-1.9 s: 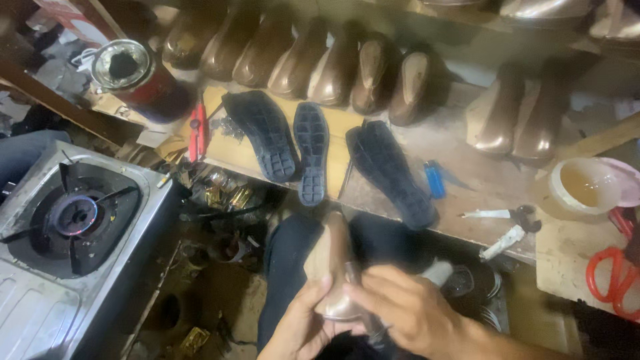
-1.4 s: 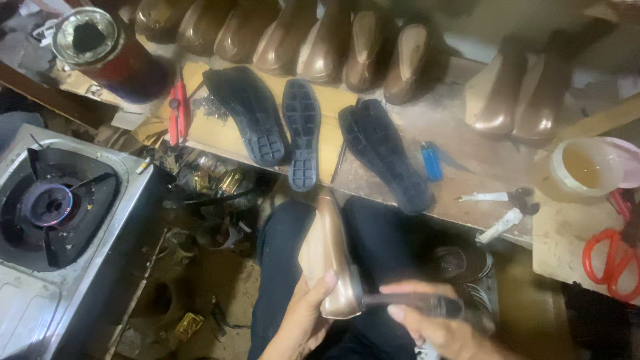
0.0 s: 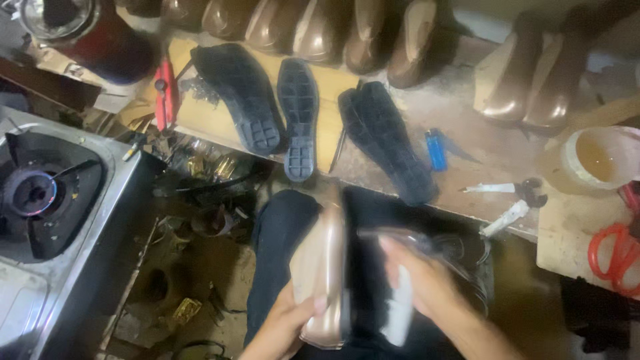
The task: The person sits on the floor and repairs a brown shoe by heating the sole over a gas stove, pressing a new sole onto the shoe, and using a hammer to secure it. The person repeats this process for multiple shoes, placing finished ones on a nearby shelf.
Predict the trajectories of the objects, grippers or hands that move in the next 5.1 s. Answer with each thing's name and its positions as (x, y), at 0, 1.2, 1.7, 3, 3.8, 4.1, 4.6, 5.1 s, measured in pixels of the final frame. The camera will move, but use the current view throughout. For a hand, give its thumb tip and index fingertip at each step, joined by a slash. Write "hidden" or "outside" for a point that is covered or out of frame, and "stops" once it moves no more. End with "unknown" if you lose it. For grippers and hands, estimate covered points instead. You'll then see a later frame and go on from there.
shiny brown shoe with black sole: (322, 272) (340, 230) (344, 222) (334, 221) (350, 219) (372, 254) (382, 302) (375, 271)
hammer with white wrapped handle: (404, 275) (520, 316) (457, 243) (464, 331) (489, 176) (499, 183) stops
left hand: (320, 300)/(324, 266) (323, 239)/(312, 217) (342, 250)/(345, 190) (331, 251)/(332, 193) (344, 274)/(328, 182) (366, 266)/(359, 202) (363, 318)/(372, 261) (319, 200)/(329, 192)
right hand: (388, 246)/(390, 255) (436, 314)/(430, 290) (446, 283)/(449, 248) (431, 339)/(427, 297) (479, 200)/(491, 175) (386, 310)/(387, 248) (413, 313)/(414, 300) (408, 296)/(401, 249)

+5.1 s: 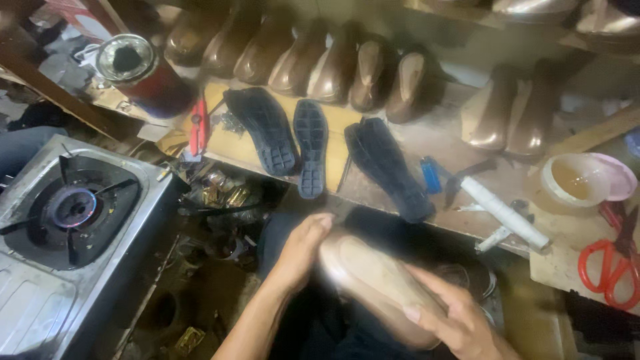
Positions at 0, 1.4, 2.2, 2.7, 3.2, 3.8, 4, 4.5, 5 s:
shiny brown shoe with black sole: (380, 288) (357, 260) (353, 260) (377, 271) (374, 255) (367, 250) (377, 263) (361, 310) (346, 312)
hammer with white wrapped handle: (490, 203) (490, 203) (490, 203) (490, 203) (490, 203) (490, 203) (490, 203) (491, 203) (498, 244)
left hand: (327, 219)/(336, 214) (333, 297)/(334, 235) (331, 297)/(331, 237) (333, 274)/(304, 205) (355, 276)/(315, 212) (342, 270)/(319, 210) (367, 301)/(327, 224) (369, 348)/(354, 287) (354, 345)/(352, 280)
right hand: (412, 311)/(404, 269) (377, 287)/(373, 237) (352, 292)/(356, 254) (403, 257)/(386, 256) (411, 252)/(392, 244) (396, 251)/(382, 234) (397, 262)/(385, 233) (445, 209)/(443, 199) (481, 232)/(481, 191)

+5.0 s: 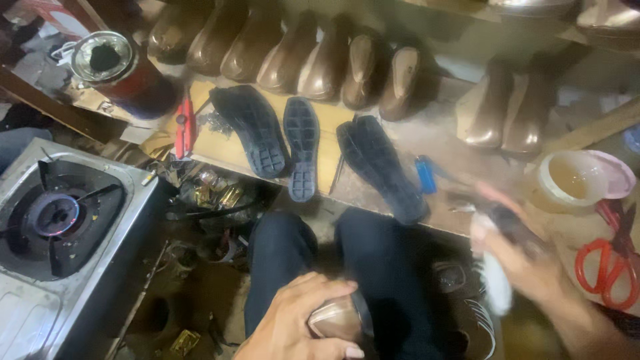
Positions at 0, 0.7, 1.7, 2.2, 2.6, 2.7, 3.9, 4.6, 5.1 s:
shiny brown shoe with black sole: (340, 320) (359, 332) outside (354, 323) (357, 321) (357, 321) (430, 215) (446, 83) (443, 95)
hammer with white wrapped handle: (495, 245) outside outside (459, 358) (441, 357) (457, 330) hidden (479, 193) (479, 193)
left hand: (349, 354)/(347, 286) outside/(373, 309) outside/(391, 343) (362, 289)/(365, 287) (375, 293)/(373, 289) (372, 286)/(369, 286) (302, 227)/(297, 231) (312, 237)/(304, 239) (314, 245)/(305, 245)
right hand: (478, 233)/(478, 191) outside/(425, 336) outside/(416, 358) (413, 349)/(409, 317) (404, 342)/(392, 315) (408, 323)/(400, 296) (484, 218)/(465, 191) (427, 81)/(468, 53) (452, 107)/(464, 80)

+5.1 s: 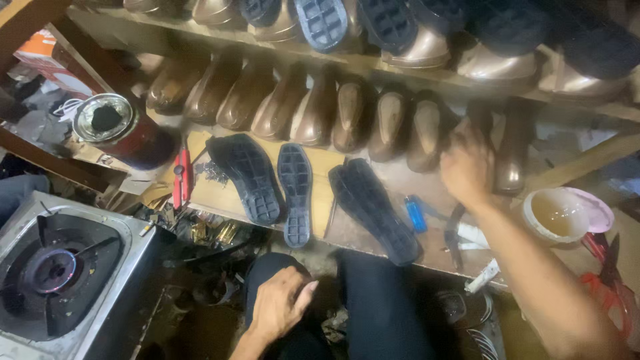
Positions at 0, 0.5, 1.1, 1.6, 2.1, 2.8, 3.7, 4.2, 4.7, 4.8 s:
shiny brown shoe with tan underside: (475, 140) (473, 140) (476, 139) (474, 155) (404, 267) (346, 306) (324, 303) (307, 309) (246, 249) (218, 244)
left hand: (312, 286)/(303, 286) outside/(253, 354) outside/(274, 341) outside outside/(281, 333) outside/(253, 323) unknown
right hand: (437, 147)/(447, 122) (437, 162)/(444, 153) (441, 151)/(462, 148) (455, 156)/(466, 132) (443, 321)/(389, 240) (374, 349)/(353, 286) (354, 342)/(336, 283) (341, 306)/(333, 288) (290, 250)/(284, 228) (261, 240)/(255, 220)

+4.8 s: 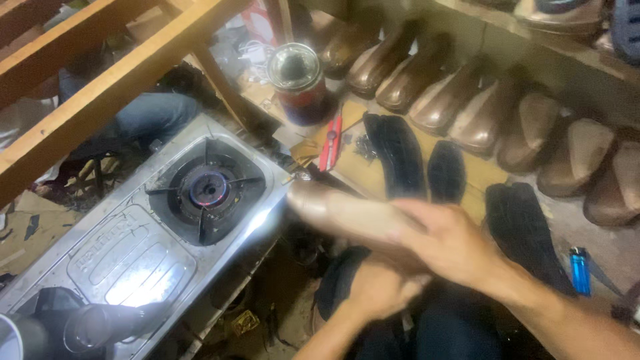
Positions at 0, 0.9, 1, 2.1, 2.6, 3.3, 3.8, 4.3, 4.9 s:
shiny brown shoe with tan underside: (360, 220) (189, 177) (216, 172) (396, 344) (422, 344) (469, 343) (464, 344) hidden hidden
black rubber sole: (446, 182) (446, 182) (446, 182) (446, 182) (446, 182) (530, 203) (326, 218) (234, 170) (200, 178)
left hand: (416, 280)/(414, 266) (422, 276)/(414, 266) (424, 275)/(419, 267) (382, 329)/(378, 305) (431, 312)/(429, 292) (481, 357)/(473, 277) (306, 220)/(313, 205) (215, 212)/(181, 197) (199, 220)/(190, 217)
right hand: (394, 232)/(389, 208) (215, 171)/(209, 160) (245, 167)/(241, 159) (500, 252)/(518, 223) (467, 241)/(475, 220) (560, 209)/(545, 181) (381, 244)/(376, 213) (272, 186)/(283, 181) (257, 184)/(245, 168)

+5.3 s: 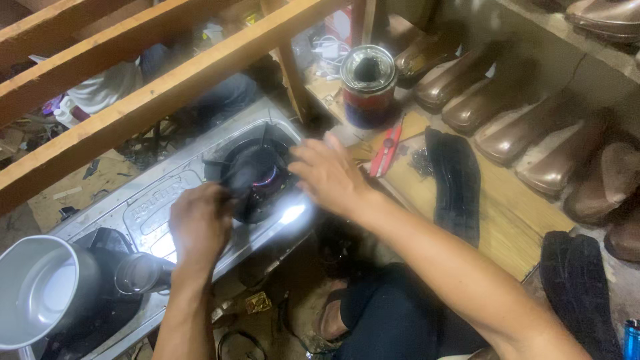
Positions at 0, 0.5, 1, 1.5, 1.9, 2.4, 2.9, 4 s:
black rubber sole: (245, 170) (265, 157) (456, 265) outside outside outside outside outside
left hand: (236, 201)/(229, 198) (358, 279)/(351, 250) outside/(504, 349) (421, 355)/(430, 316) (412, 356)/(438, 340) outside/(445, 353) outside outside
right hand: (300, 187)/(290, 168) (286, 176)/(301, 174) (464, 301)/(455, 256) outside outside outside outside outside

